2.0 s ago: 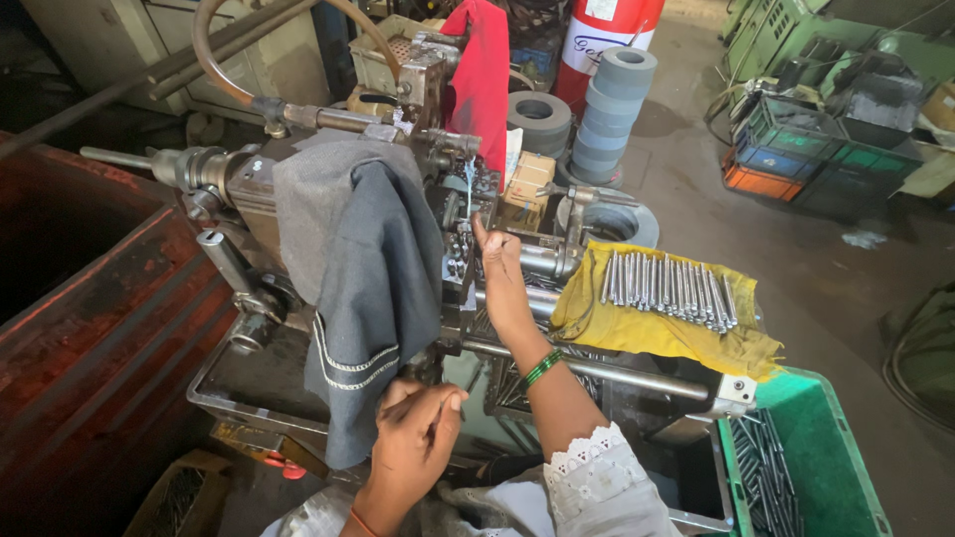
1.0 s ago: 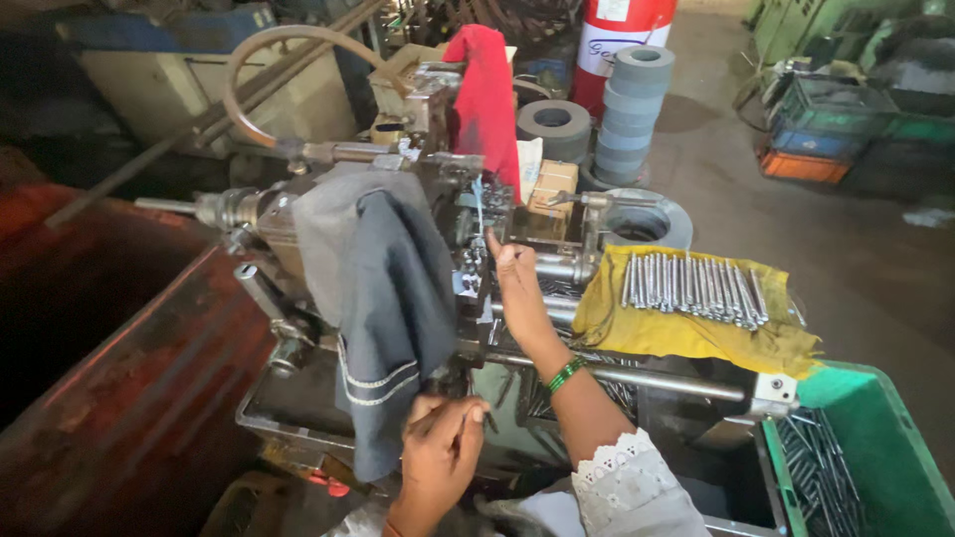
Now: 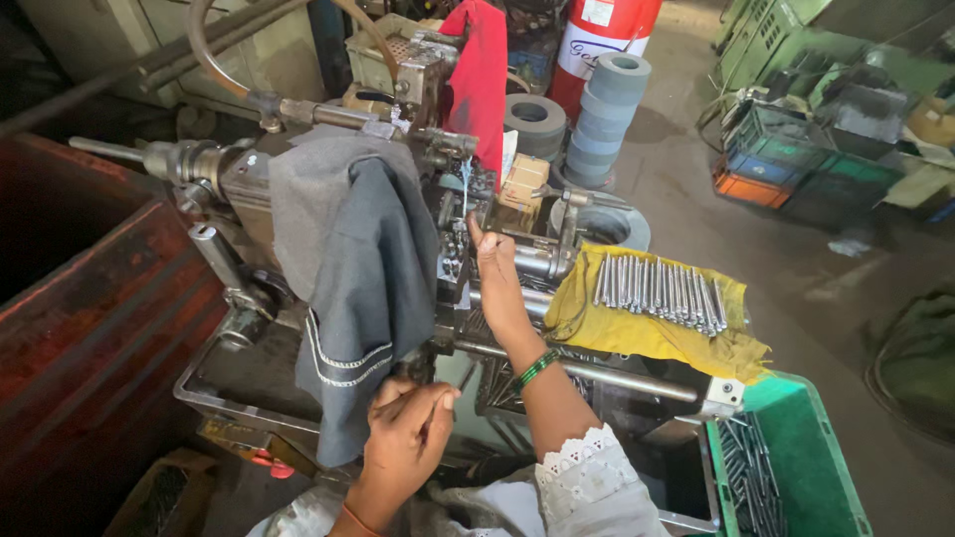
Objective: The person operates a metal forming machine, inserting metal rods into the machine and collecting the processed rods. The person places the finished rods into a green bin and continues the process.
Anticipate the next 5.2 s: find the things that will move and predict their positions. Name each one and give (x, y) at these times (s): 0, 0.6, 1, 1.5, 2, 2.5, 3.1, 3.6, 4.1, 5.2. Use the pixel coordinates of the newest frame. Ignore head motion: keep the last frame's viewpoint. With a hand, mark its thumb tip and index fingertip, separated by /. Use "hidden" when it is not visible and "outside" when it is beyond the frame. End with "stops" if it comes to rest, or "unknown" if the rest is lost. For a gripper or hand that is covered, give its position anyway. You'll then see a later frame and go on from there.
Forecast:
left hand: (448, 396)/(453, 392) (447, 400)/(452, 396) (448, 397)/(453, 391) (449, 398)/(453, 392) (442, 400)/(448, 397) (449, 403)/(453, 396) (451, 399)/(448, 402) (454, 402)/(435, 425) (463, 400)/(447, 412) (447, 400)/(460, 380)
right hand: (488, 240)/(472, 218) (600, 240)/(616, 224) (645, 265)/(656, 257) (641, 251)/(654, 237) (490, 230)/(507, 161) (524, 259)/(527, 224) (523, 245)/(523, 229) (520, 245)/(519, 231) stops

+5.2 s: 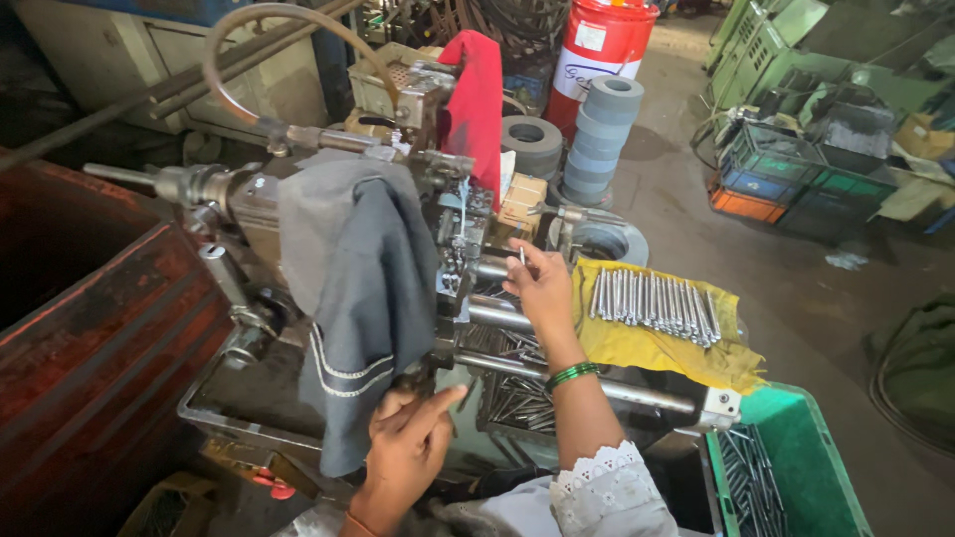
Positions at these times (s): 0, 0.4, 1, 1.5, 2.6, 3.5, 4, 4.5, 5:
thin steel rod: (522, 257) (521, 256) (519, 256) (507, 248) (467, 230) (489, 237) (467, 239) stops
left hand: (444, 409)/(457, 390) (443, 412)/(459, 399) (444, 421)/(457, 413) (445, 424)/(456, 422) stops
right hand: (510, 262)/(511, 243) (509, 262)/(510, 243) (508, 261)/(506, 252) (496, 252)/(502, 248) (469, 231)/(469, 243) (513, 232)/(507, 226) (480, 242)/(469, 243) (488, 251)/(471, 232) (493, 258)/(474, 266)

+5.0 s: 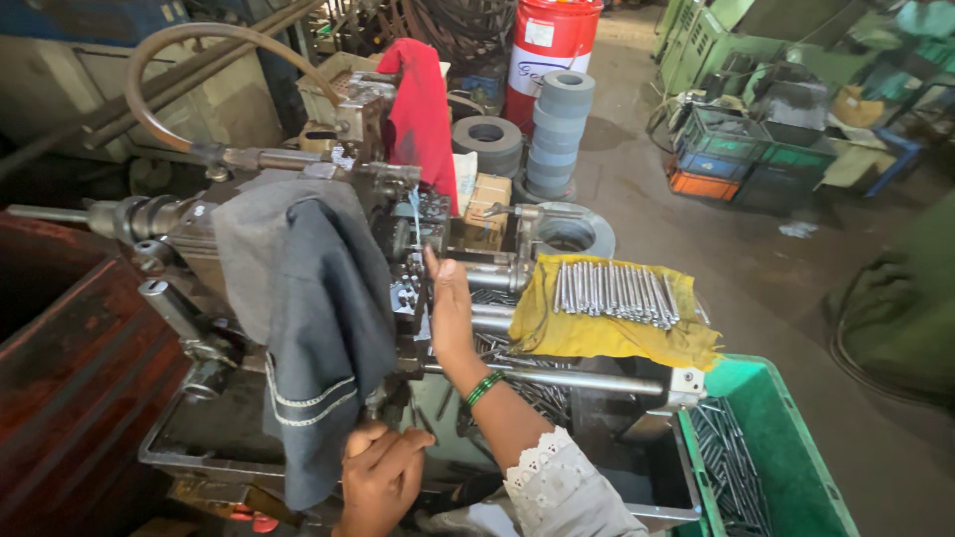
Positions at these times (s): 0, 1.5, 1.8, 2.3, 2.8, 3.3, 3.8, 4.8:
right hand: (448, 264)/(430, 273) (441, 264)/(424, 246) (442, 263)/(425, 245) (443, 262)/(424, 245) (441, 260)/(422, 242) (440, 260)/(424, 242) (439, 261)/(425, 244) (535, 243)/(539, 236)

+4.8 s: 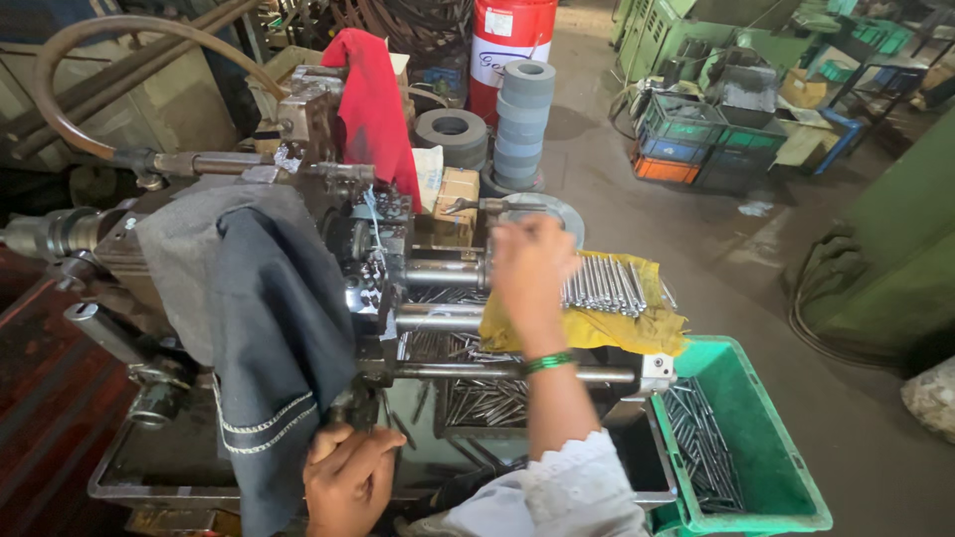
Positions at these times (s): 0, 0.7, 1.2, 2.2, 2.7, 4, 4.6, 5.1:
thin steel rod: hidden hidden hidden (476, 235) (454, 243) stops
left hand: (385, 441)/(396, 438) (379, 435)/(392, 429) (378, 435)/(393, 429) (378, 448)/(394, 437) (391, 435)/(398, 412) (383, 419)/(387, 402) stops
right hand: (500, 239)/(503, 232) (615, 258)/(616, 254) (616, 257)/(621, 250) (485, 232)/(474, 225) (458, 243)/(446, 235) stops

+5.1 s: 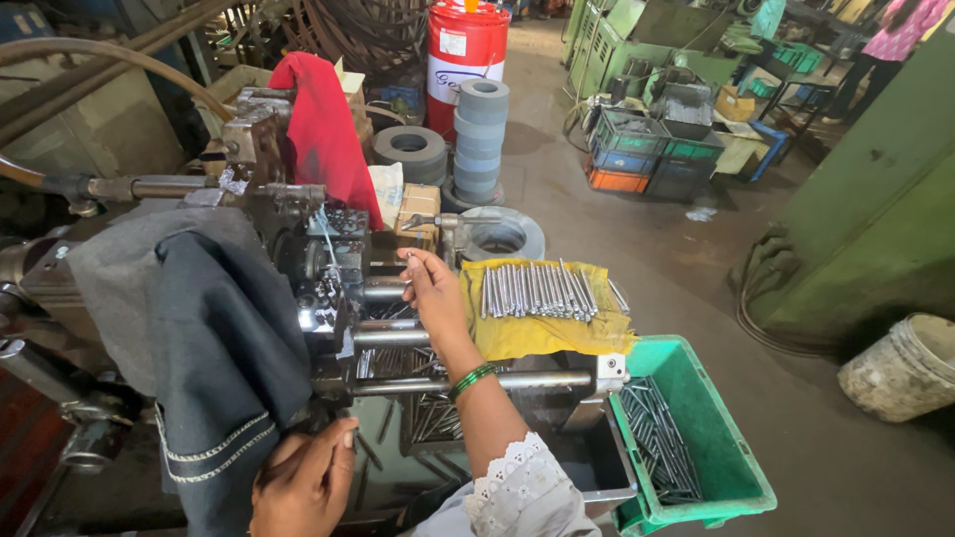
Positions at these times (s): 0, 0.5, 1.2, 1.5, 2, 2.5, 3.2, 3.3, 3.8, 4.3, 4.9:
thin steel rod: (409, 263) (411, 262) (420, 261) (419, 260) (420, 258) (406, 261) (341, 257) (341, 257) (347, 261) (413, 291) (358, 268)
left hand: (349, 436)/(350, 418) (348, 436)/(351, 419) (347, 435)/(350, 417) (346, 439)/(349, 420) (349, 446)/(351, 430) (348, 453)/(351, 434) stops
right hand: (412, 262)/(401, 254) (415, 260)/(404, 254) (407, 264)/(407, 259) (408, 261)/(408, 258) (409, 261)/(408, 258) (401, 259)/(401, 263) (339, 258)/(352, 275) (340, 256)/(348, 272) (349, 260)/(353, 278) (411, 252)/(404, 271) (384, 262)/(375, 258)

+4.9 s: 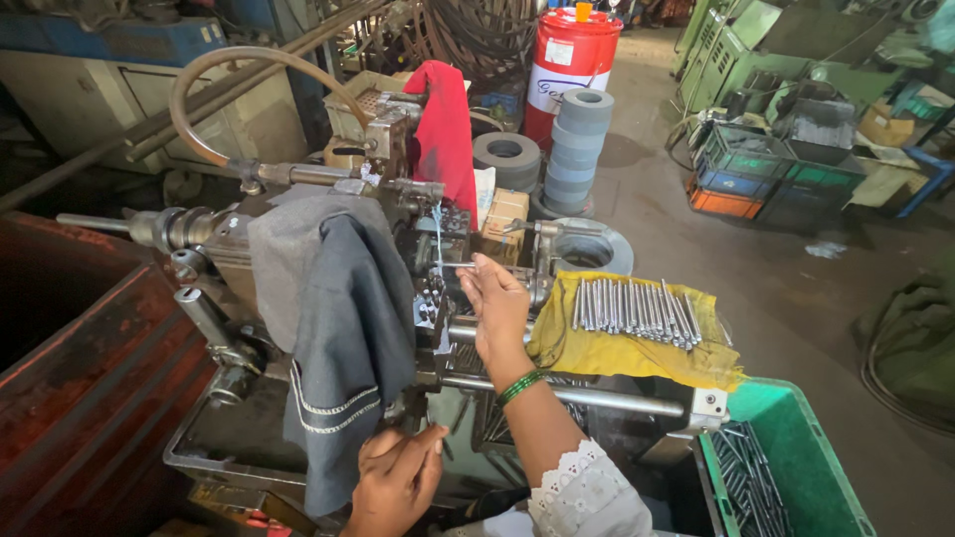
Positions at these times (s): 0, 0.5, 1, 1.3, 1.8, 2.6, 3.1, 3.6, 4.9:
thin steel rod: (457, 265) (448, 261) (440, 262) stops
right hand: (481, 263)/(473, 258) (463, 266)/(461, 259) (463, 260)/(447, 250) (465, 272)/(449, 260) (476, 282)/(459, 287) (471, 283)/(453, 284) (472, 281)/(454, 274) (470, 279)/(454, 289) (464, 281)/(448, 263)

